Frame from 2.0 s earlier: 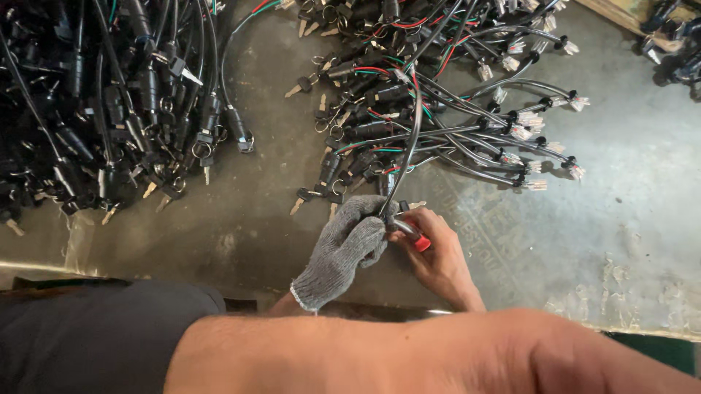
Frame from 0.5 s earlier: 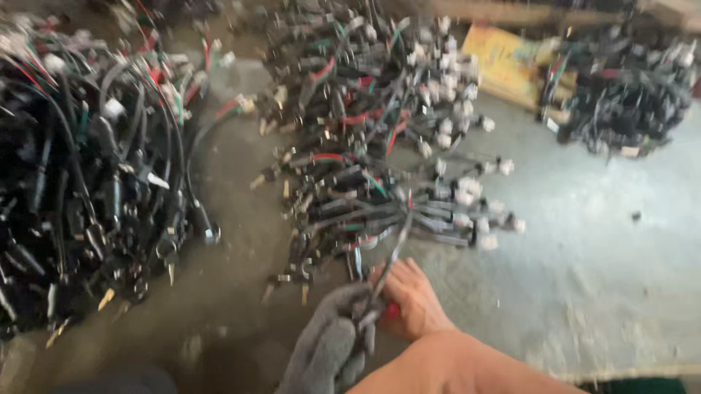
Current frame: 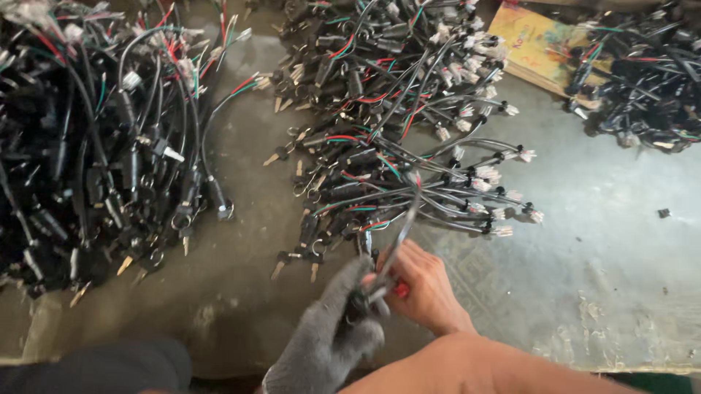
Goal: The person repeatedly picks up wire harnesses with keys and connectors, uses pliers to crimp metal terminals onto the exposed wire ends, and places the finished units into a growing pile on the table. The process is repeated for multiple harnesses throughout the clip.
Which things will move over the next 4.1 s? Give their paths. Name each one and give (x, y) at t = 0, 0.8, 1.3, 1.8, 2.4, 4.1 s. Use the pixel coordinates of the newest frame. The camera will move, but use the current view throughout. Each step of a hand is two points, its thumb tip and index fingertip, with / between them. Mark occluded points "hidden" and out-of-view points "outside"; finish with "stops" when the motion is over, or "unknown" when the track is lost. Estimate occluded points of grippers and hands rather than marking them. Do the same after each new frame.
red-handled pliers: (399, 289) (397, 299) (396, 309) (386, 290) (419, 274) (419, 274)
black key-switch wire harness: (390, 257) (393, 236) (395, 269) (399, 240) hidden hidden
black key-switch wire harness: hidden hidden hidden hidden (393, 104) (321, 297)
left hand: (433, 338)/(448, 323) outside (365, 340)/(365, 283) (364, 305)/(346, 259) (345, 263)/(331, 216) (241, 285)/(238, 284)
right hand: (372, 283)/(386, 269) (386, 298)/(399, 286) (386, 300)/(390, 283) (376, 284)/(384, 269) (391, 124)/(385, 119) (350, 315)/(356, 308)

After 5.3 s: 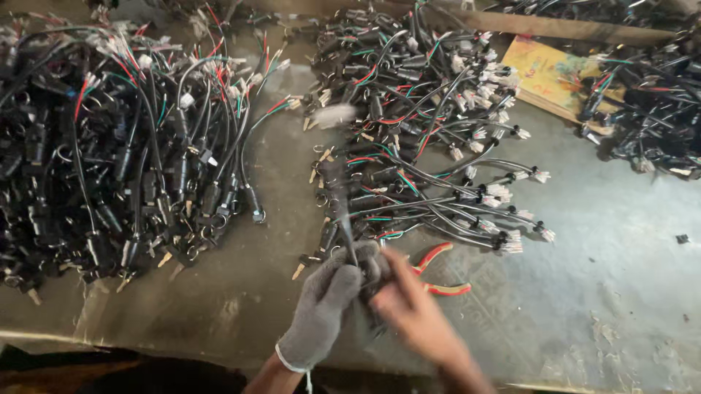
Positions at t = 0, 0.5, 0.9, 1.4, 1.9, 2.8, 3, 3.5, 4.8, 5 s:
red-handled pliers: (428, 278) (428, 278) (428, 278) (428, 278) (428, 278) (428, 278) (428, 278) (428, 278) (402, 297) (403, 299)
black key-switch wire harness: (349, 241) (320, 275) (318, 280) (326, 264) (336, 266) (320, 310) (317, 289) (354, 223) (398, 237) (411, 241)
left hand: (333, 289)/(347, 278) (360, 300)/(360, 281) (381, 306)/(369, 282) (385, 305)/(370, 275) (389, 303)/(383, 283) (381, 341)/(391, 317) (388, 326)/(393, 316) (364, 279)/(372, 255) (388, 320)/(371, 269) (378, 321)/(368, 272)
right hand: (393, 270)/(393, 239) (394, 301)/(389, 276) (386, 301)/(386, 274) (387, 309)/(385, 282) (398, 304)/(389, 289) (388, 331)/(368, 298) (394, 323)/(364, 307) (385, 309)/(399, 259) (389, 311)/(399, 291) (393, 309)/(408, 296)

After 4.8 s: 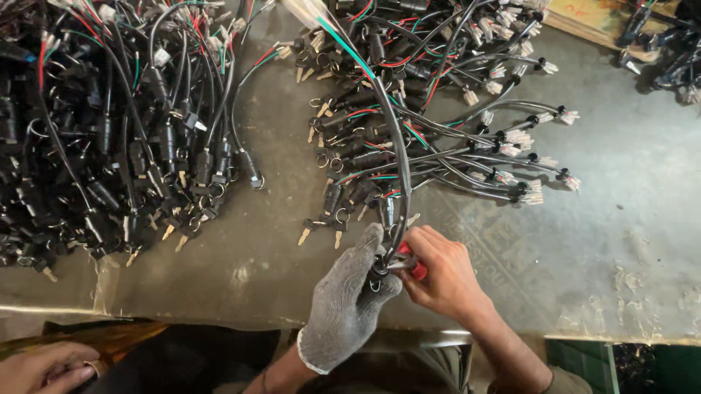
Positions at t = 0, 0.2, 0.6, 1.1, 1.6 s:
red-handled pliers: (411, 263) (412, 264) (405, 269) (416, 268) (412, 231)
black key-switch wire harness: (405, 197) (420, 200) (430, 197) (431, 243) (302, 175)
left hand: (397, 282)/(378, 233) (388, 282)/(375, 236) (374, 276)/(374, 233) (393, 305)/(394, 244) (300, 228)/(273, 185)
right hand: (399, 270)/(409, 250) (404, 267)/(418, 255) (394, 277)/(407, 259) (396, 270)/(403, 257) (402, 233)/(420, 200)

